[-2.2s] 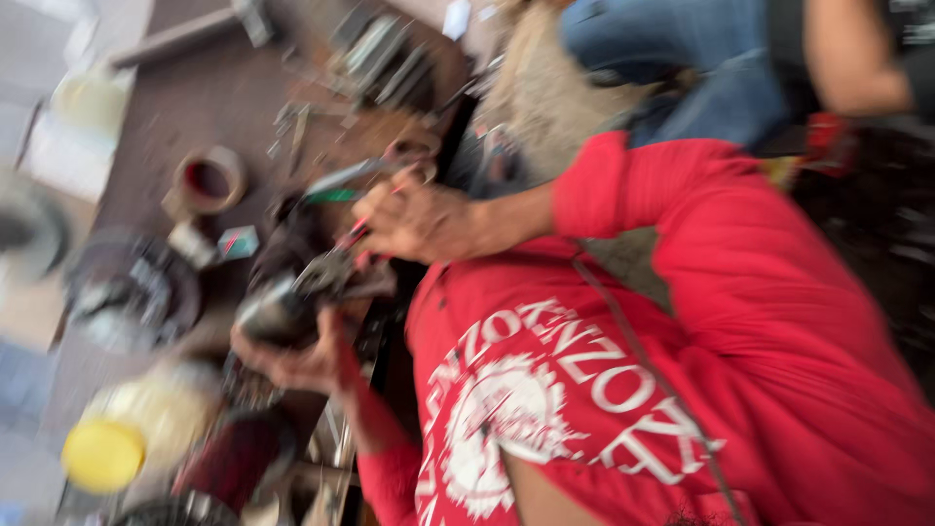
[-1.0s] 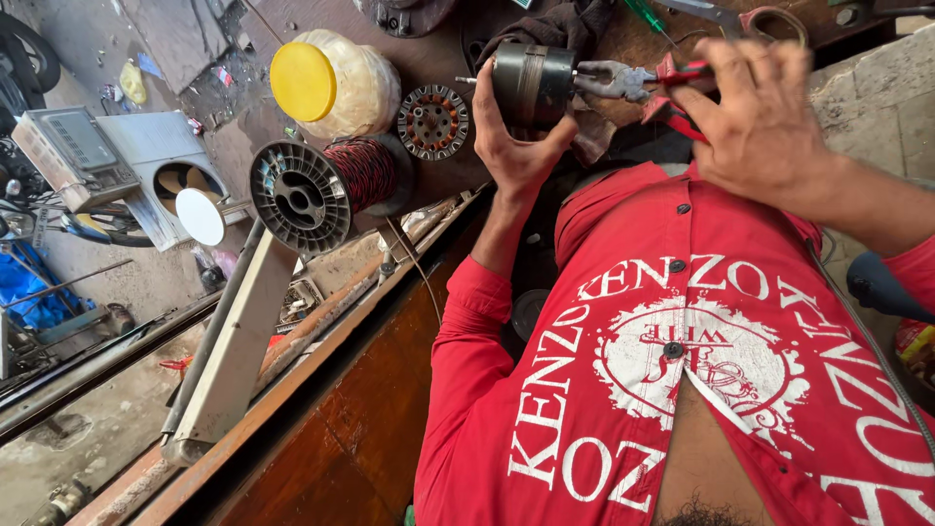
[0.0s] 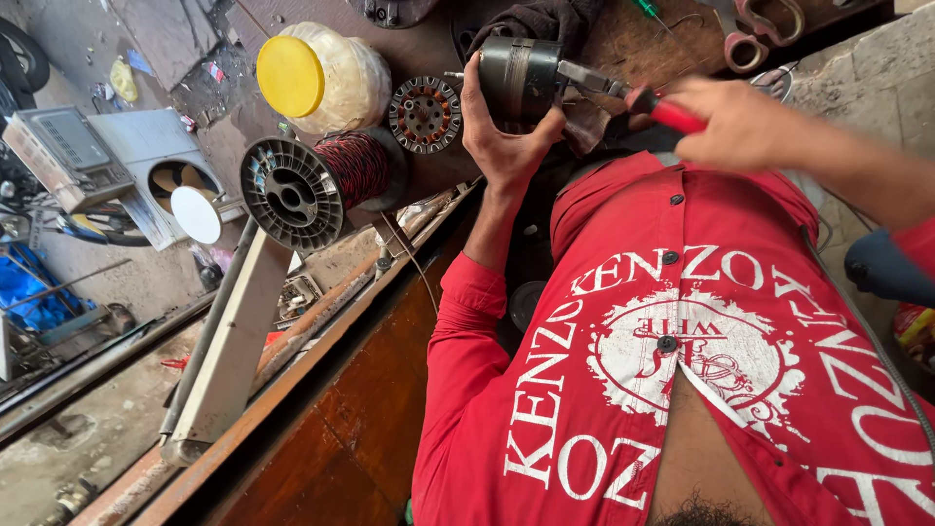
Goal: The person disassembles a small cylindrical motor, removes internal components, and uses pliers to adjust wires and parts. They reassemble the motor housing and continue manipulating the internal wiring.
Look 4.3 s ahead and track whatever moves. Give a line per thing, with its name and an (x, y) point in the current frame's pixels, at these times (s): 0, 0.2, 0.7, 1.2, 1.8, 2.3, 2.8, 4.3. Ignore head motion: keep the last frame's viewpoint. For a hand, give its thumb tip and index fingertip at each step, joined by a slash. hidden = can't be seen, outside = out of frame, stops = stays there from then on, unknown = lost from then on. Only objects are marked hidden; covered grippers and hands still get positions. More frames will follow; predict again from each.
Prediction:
black cylindrical motor: (519, 77) (517, 76) (522, 84) (501, 68) (504, 69) (501, 59) (509, 51) (486, 63)
red-handled pliers: (637, 98) (640, 68) (648, 97) (659, 83) (639, 106) (639, 76) (641, 67) (686, 47)
left hand: (554, 101)/(473, 51) (551, 102)/(470, 56) (554, 110)/(476, 62) (520, 88)/(450, 49) (543, 92)/(455, 48) (543, 81)/(453, 40) (547, 78)/(458, 37) (461, 89)/(471, 42)
right hand: (681, 132)/(649, 96) (681, 87)/(666, 60) (700, 137)/(663, 115) (715, 106)/(708, 85) (683, 152)/(662, 112) (693, 107)/(689, 85) (684, 88)/(676, 61) (712, 103)/(698, 69)

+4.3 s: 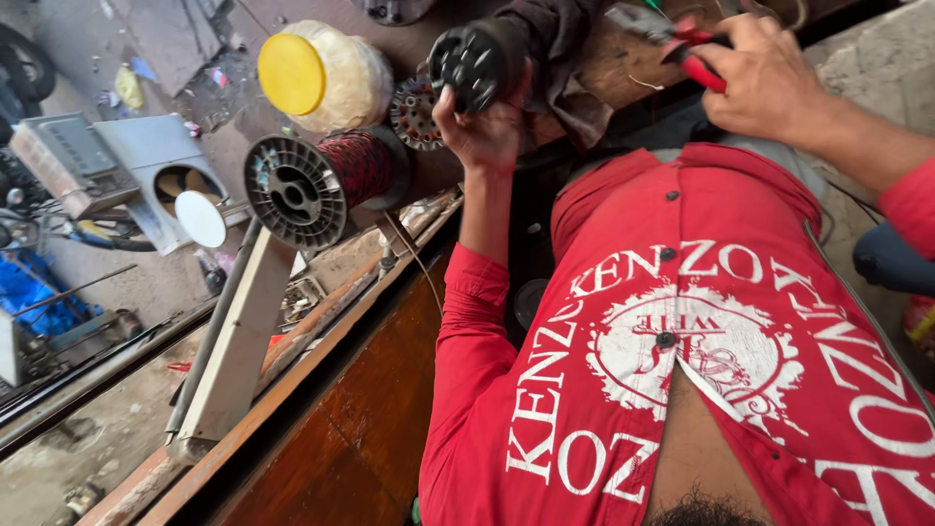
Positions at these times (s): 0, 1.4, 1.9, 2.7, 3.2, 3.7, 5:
black cylindrical motor: (476, 64) (510, 106) (538, 85) (529, 50) (537, 102) (532, 109) (529, 73)
red-handled pliers: (678, 39) (657, 10) (634, 84) (605, 103) (731, 61) outside (665, 9)
left hand: (452, 92)/(461, 44) (459, 120)/(526, 69) (501, 98)/(538, 74) (508, 68)/(519, 54) (505, 112)/(519, 63) (474, 113)/(528, 71) (463, 96)/(522, 61)
right hand: (707, 94)/(691, 61) (690, 72)/outside (667, 108)/(676, 67) (626, 126)/(642, 81) (690, 95)/(709, 44) (681, 40)/outside (585, 106)/(601, 137)

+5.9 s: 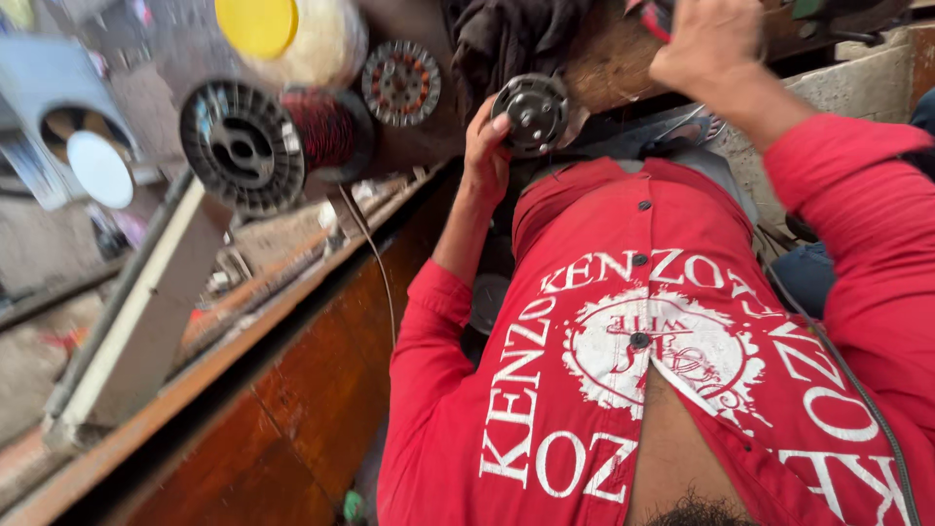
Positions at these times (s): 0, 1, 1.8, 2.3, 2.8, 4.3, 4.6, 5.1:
black cylindrical motor: (530, 114) (560, 110) (541, 51) (545, 58) (559, 64) (560, 61) (560, 66) (555, 56)
red-handled pliers: hidden (631, 75) (655, 26) (680, 40) (680, 40) (658, 46) (709, 52) (675, 64)
left hand: (502, 119)/(519, 91) (543, 103)/(536, 71) (558, 69)/(498, 33) (575, 84)/(507, 33) (581, 101)/(526, 31) (509, 38)/(550, 32) (511, 36)/(546, 35) (498, 30)/(544, 20)

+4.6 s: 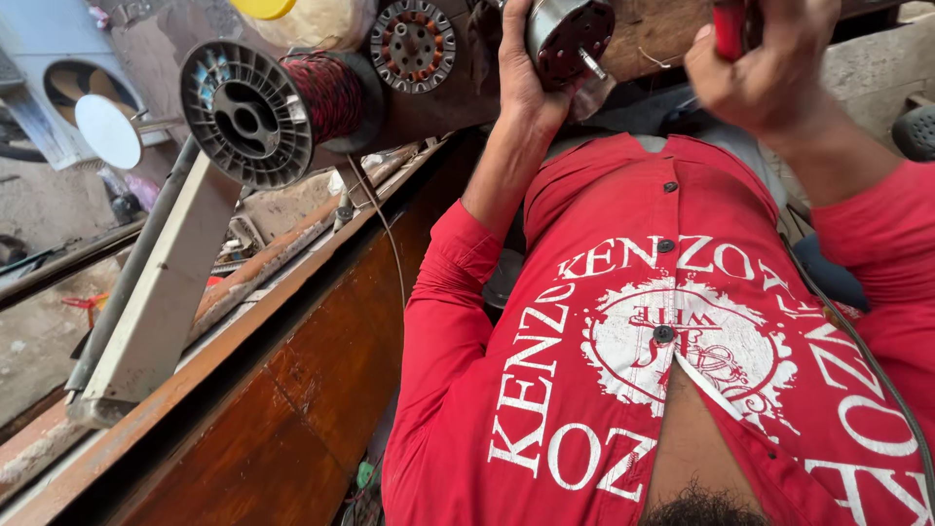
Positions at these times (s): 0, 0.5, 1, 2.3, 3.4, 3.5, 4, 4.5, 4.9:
black cylindrical motor: (570, 37) (564, 25) outside outside (538, 21) (539, 48) (540, 35) (538, 21) (561, 8)
red-handled pliers: (729, 22) (690, 36) (685, 28) outside (679, 6) (708, 4) (637, 28) outside outside
left hand: (517, 4)/(556, 3) outside outside (524, 3)/outside (483, 5)/outside (487, 23)/(531, 4) (501, 29)/(530, 13) (514, 13)/(497, 4) outside
right hand: (705, 42)/(700, 10) (670, 49)/outside (659, 60)/(684, 8) (630, 29)/(643, 15) (663, 42)/(670, 6) (688, 33)/(693, 9) (630, 61)/outside (633, 42)/(648, 10) (611, 53)/(629, 31)

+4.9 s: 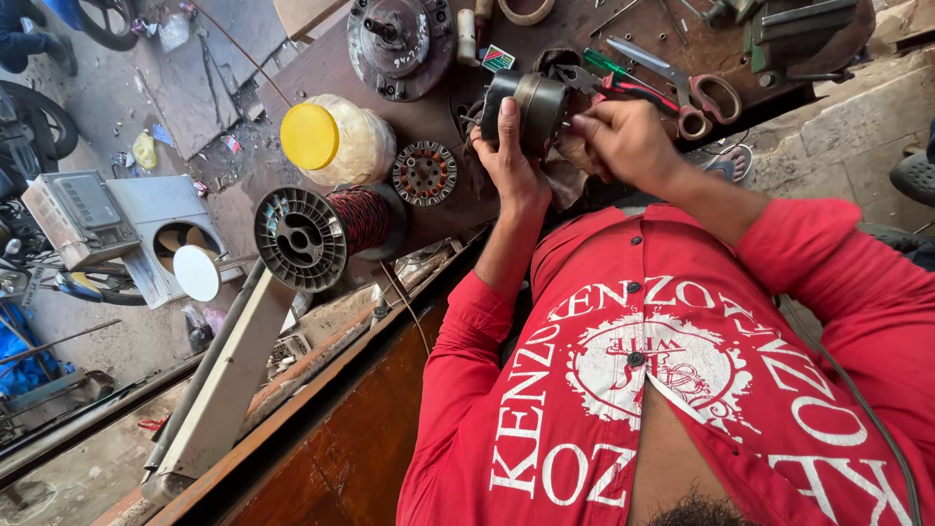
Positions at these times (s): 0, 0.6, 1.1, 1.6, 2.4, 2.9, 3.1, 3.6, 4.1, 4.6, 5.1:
black cylindrical motor: (524, 113) (531, 101) (561, 128) (538, 145) (549, 154) (520, 134) (517, 121) (525, 121) (528, 119) (523, 116) (565, 117)
red-handled pliers: (621, 86) (621, 86) (621, 86) (609, 93) (570, 141) (605, 92) (620, 82) stops
left hand: (504, 107)/(491, 105) (507, 141)/(498, 108) (545, 123)/(550, 114) (497, 129)/(527, 119) (505, 135)/(538, 125) (497, 120)/(505, 120) (503, 113)/(506, 118) (509, 115)/(495, 117) (512, 114)/(500, 115) (502, 114)/(505, 115) (523, 150)/(573, 168)
right hand: (566, 137)/(578, 121) (581, 135)/(576, 132) (594, 159)/(593, 158) (632, 132)/(635, 81) (604, 171)/(588, 113) (603, 122)/(616, 86) (570, 147)/(578, 119) (578, 127)/(586, 118) (583, 121)/(591, 126) (576, 129)/(585, 139) (560, 163)/(573, 70)

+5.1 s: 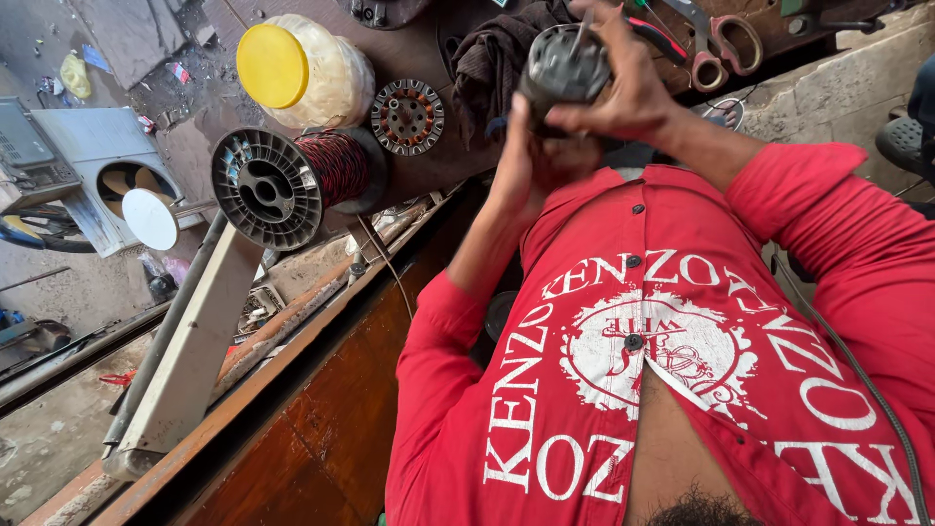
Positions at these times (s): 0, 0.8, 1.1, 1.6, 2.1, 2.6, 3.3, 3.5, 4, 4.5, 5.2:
black cylindrical motor: (564, 70) (524, 80) (504, 75) (490, 74) (492, 72) (478, 56) (481, 63) (459, 62) (544, 122) (569, 147) (552, 90)
red-handled pliers: (646, 32) (616, 33) (646, 23) (608, 78) (609, 108) (629, 68) (600, 95) (595, 94) (700, 49) (671, 37) hidden
left hand: (514, 107)/(567, 129) (475, 78)/(512, 59) (475, 68)/(489, 53) (462, 67)/(477, 57) (466, 74)/(457, 60) (434, 62)/(458, 27) (429, 85)/(465, 14) (412, 81)/(451, 13) (555, 140)/(550, 89) (575, 123)/(579, 58) (534, 123)/(556, 69)
right hand: (556, 124)/(576, 13) (634, 76)/(647, 15) (656, 71)/(658, 43) (640, 89)/(629, 59) (648, 146)/(615, 128) (665, 92)/(647, 65) (637, 153)/(605, 149) (643, 150)/(607, 125) (612, 108)/(617, 56) (605, 180)/(573, 100) (552, 145)/(609, 39)

